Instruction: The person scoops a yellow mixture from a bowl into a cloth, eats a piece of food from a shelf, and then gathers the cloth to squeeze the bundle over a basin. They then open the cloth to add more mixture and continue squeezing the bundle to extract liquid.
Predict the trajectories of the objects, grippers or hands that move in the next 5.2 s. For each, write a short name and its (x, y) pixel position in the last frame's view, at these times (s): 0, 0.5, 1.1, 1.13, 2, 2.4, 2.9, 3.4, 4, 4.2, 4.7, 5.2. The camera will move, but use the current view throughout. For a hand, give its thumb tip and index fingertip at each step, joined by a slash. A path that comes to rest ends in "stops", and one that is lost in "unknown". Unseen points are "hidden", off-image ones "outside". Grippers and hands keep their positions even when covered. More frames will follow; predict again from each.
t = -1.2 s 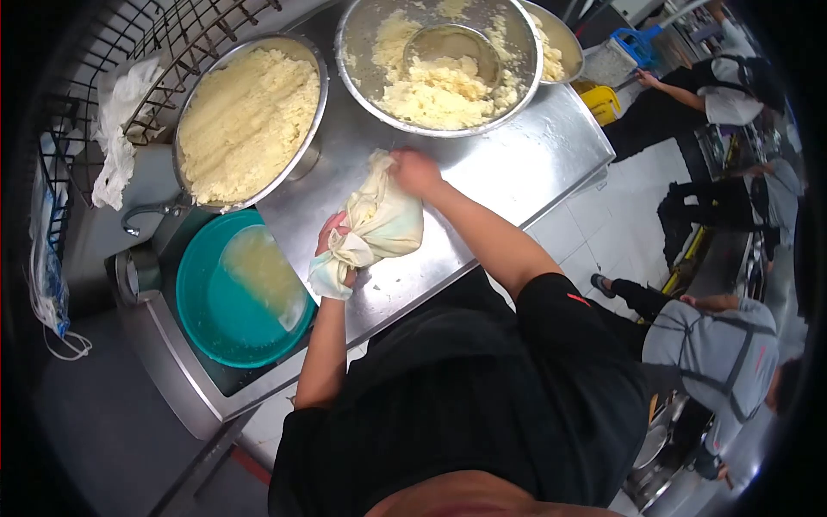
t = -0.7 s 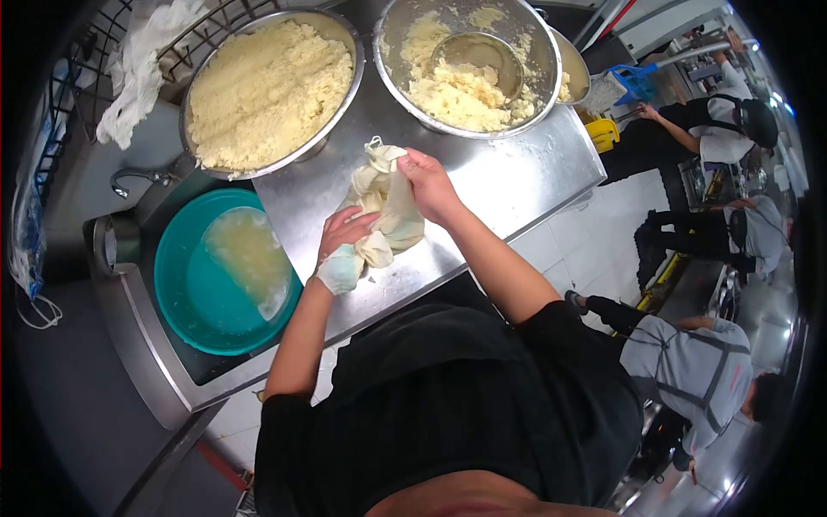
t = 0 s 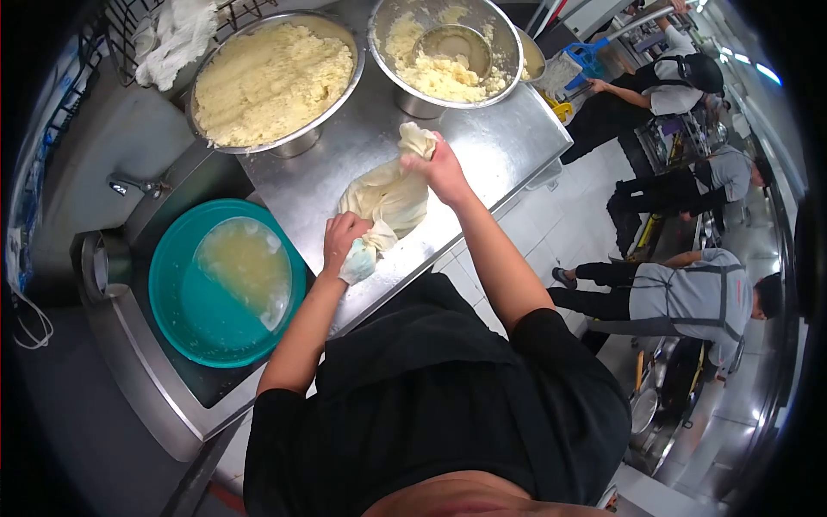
cream cloth bundle filled with mixture: (386, 203) (386, 209) (385, 212) (386, 212) (392, 210) (394, 229) (378, 214) (373, 206) (374, 203) (370, 200) (315, 207) (190, 278)
left hand: (375, 239)/(371, 230) (358, 241)/(358, 231) (368, 213)/(357, 212) (369, 214)/(357, 212) (380, 203)/(371, 190) (386, 202)/(376, 184) (381, 203)/(371, 189) (390, 207)/(373, 171) (367, 200)/(353, 182) (358, 188)/(341, 174) (266, 208)/(271, 190) (161, 277)/(163, 258)
right hand: (409, 147)/(410, 138) (398, 152)/(410, 129) (399, 201)/(391, 192) (399, 200)/(392, 191) (412, 204)/(400, 181) (374, 198)/(374, 189) (366, 240)/(369, 183) (354, 191)/(341, 189) (348, 226)/(336, 203) (340, 226)/(327, 200) (259, 251)/(248, 228) (215, 311)/(171, 253)

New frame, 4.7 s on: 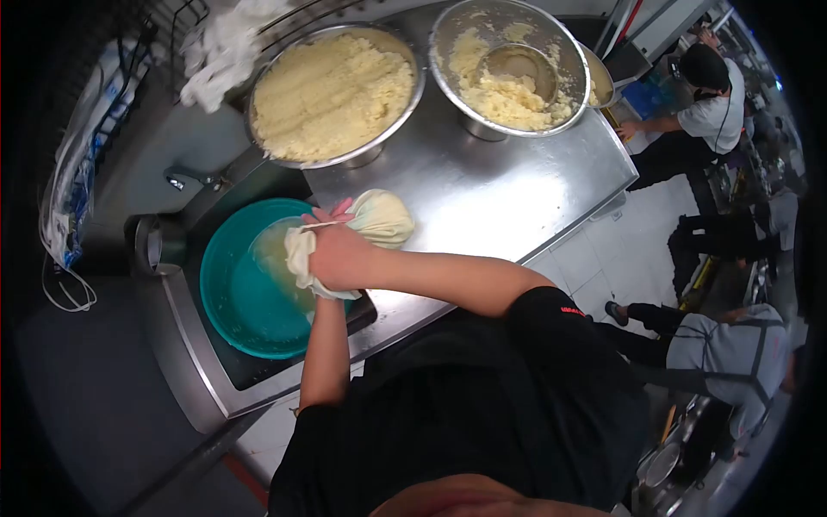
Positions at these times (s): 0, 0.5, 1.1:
cream cloth bundle filled with mixture: (368, 225) (239, 276) (249, 290)
left hand: (319, 221)/(326, 203) (211, 271)/(215, 254) (213, 266)/(227, 250)
right hand: (309, 262)/(300, 238) (258, 313)/(222, 255) (255, 238)/(240, 257)

